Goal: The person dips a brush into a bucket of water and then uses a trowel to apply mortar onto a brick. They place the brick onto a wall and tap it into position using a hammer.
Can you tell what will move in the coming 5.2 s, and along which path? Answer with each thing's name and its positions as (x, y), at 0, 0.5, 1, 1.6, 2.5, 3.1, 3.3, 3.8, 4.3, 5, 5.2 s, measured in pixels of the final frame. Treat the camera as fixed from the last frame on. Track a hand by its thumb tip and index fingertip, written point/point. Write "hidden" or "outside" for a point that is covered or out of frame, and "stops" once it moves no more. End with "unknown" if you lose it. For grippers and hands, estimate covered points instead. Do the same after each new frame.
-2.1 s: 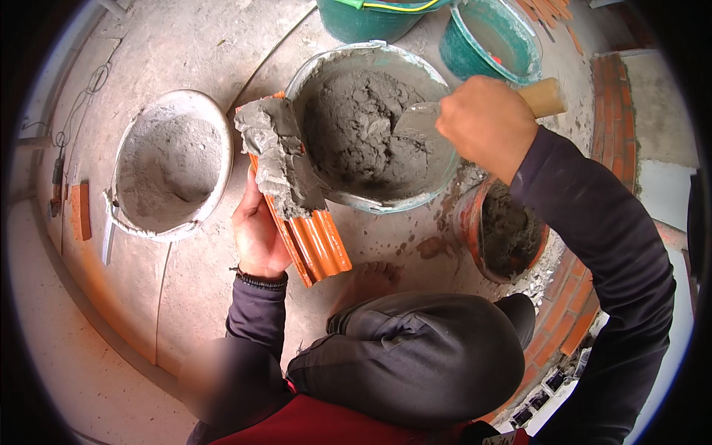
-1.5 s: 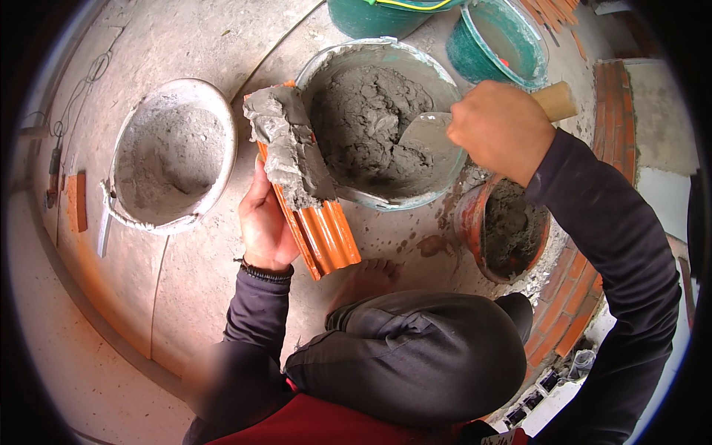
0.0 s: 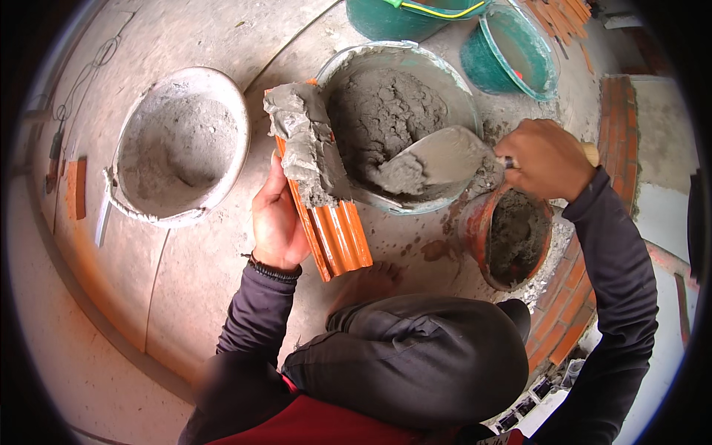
orange ribbed brick tile: (318, 184) (318, 182) (310, 174) (499, 134) (453, 102) (424, 94) (410, 74) (382, 60) (389, 76) (399, 97) (403, 107)
wooden-handled trowel: (462, 158) (435, 152) (454, 151) (487, 165) (474, 209) (467, 217) (539, 215) (567, 234) (551, 236) (606, 185) (587, 195)
left hand: (267, 160)/(304, 138) (268, 159)/(304, 138) (256, 148)/(295, 123) (458, 38)/(521, 58) (411, 17)/(485, 32) (365, 6)/(442, 13) outside (328, 8)/outside unknown
right hand: (514, 166)/(511, 159) (481, 168)/(476, 157) (503, 194)/(499, 188) (467, 209)/(477, 190) (467, 232)/(475, 217) (512, 241)/(520, 268) (560, 250)/(560, 276) (606, 280)/(613, 290) (600, 277)/(611, 289) (641, 246)/(658, 269) (641, 245)/(650, 268)

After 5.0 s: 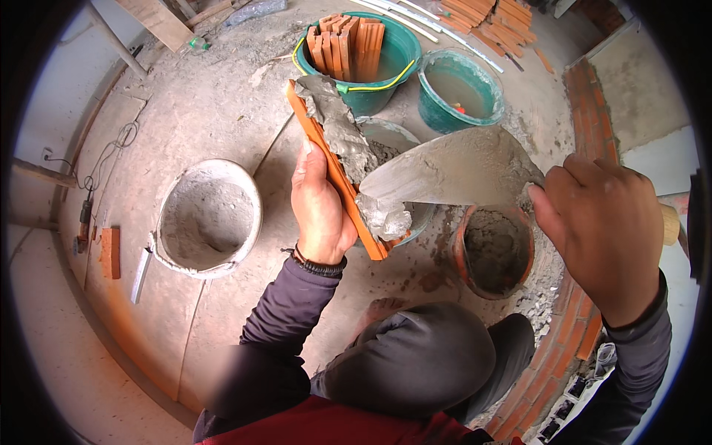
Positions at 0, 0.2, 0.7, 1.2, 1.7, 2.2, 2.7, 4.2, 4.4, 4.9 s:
orange ribbed brick tile: (343, 167) (349, 172) (354, 173) (380, 191) (366, 189) (422, 192) (420, 157) (590, 283) (607, 340) (554, 384)
wooden-handled trowel: (484, 170) (484, 184) (492, 214) (444, 173) (484, 177) (440, 183) (544, 262) (552, 301) stops
left hand: (313, 145)/(334, 124) (315, 145)/(342, 128) (317, 142)/(355, 128) (353, 158)/(383, 144) (344, 166)/(373, 156) (390, 163)/(430, 155) (404, 123)/(435, 114) (609, 277)/(611, 254) (623, 341)/(628, 315) (573, 368)/(574, 376)
right hand: (545, 198)/(575, 207) (553, 198)/(580, 212) (553, 230)/(577, 240) (497, 197)/(516, 212) (514, 217)/(518, 223) (443, 233)/(453, 226) (565, 302)/(567, 291) (504, 358)/(504, 348) (540, 393)/(541, 386) (526, 438)/(528, 433)

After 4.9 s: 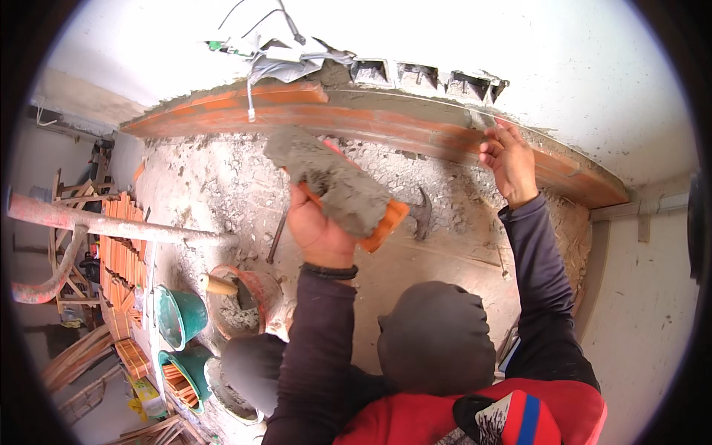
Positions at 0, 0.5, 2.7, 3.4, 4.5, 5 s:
orange ribbed brick tile: (336, 187) (388, 132) (392, 94) stops
thin white guide string: (478, 110) (486, 99) (463, 90) hidden hidden hidden
left hand: (296, 171)/(317, 143) (350, 129)/(365, 113) (381, 89)/(360, 106) (379, 90)/(361, 100) (439, 113)/(367, 99) (443, 111)/(369, 96)
right hand: (499, 128)/(493, 119) (487, 134)/(508, 101) (461, 107)/(498, 90) (467, 112)/(466, 111) (460, 112)/(460, 110) (458, 109)/(459, 106)

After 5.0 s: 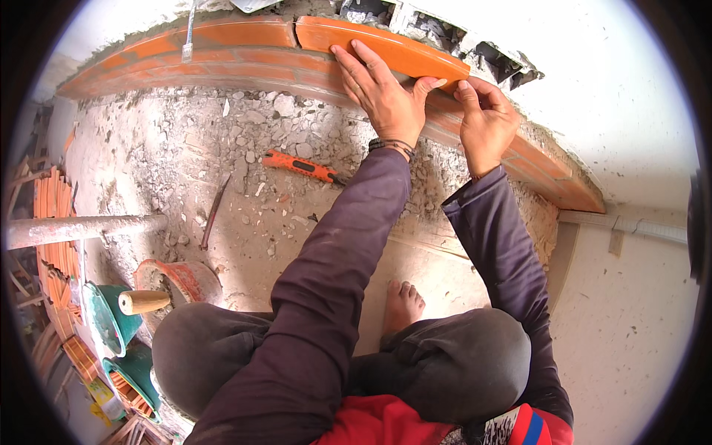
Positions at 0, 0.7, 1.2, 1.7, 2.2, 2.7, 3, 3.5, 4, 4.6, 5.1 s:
orange-handled claw hammer: (325, 175) (326, 175) (433, 230) (497, 189) (486, 159) (481, 157) (485, 151) (494, 135) (450, 121) (440, 107) (565, 39)
right hand: (463, 83)/(464, 79) (365, 202)/(361, 184) (449, 259)/(451, 236) (533, 245)/(531, 211) (526, 214)/(524, 178) (526, 217)/(523, 182) (609, 307)/(549, 182) (567, 326)/(581, 188) (546, 282)/(554, 170) (546, 264)/(551, 160) unknown

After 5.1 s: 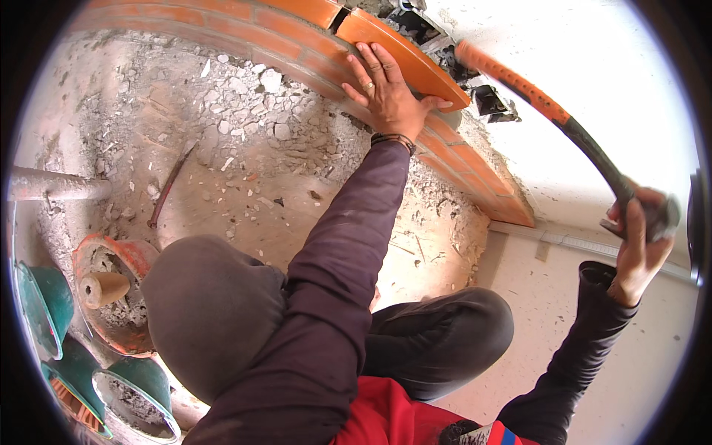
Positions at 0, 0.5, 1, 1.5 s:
orange-handled claw hammer: (567, 122) (546, 68) (545, 63) (548, 78)
right hand: (634, 200)/(632, 185) (634, 94)/(629, 82) (628, 90)/(625, 89) (624, 116)/(624, 118)

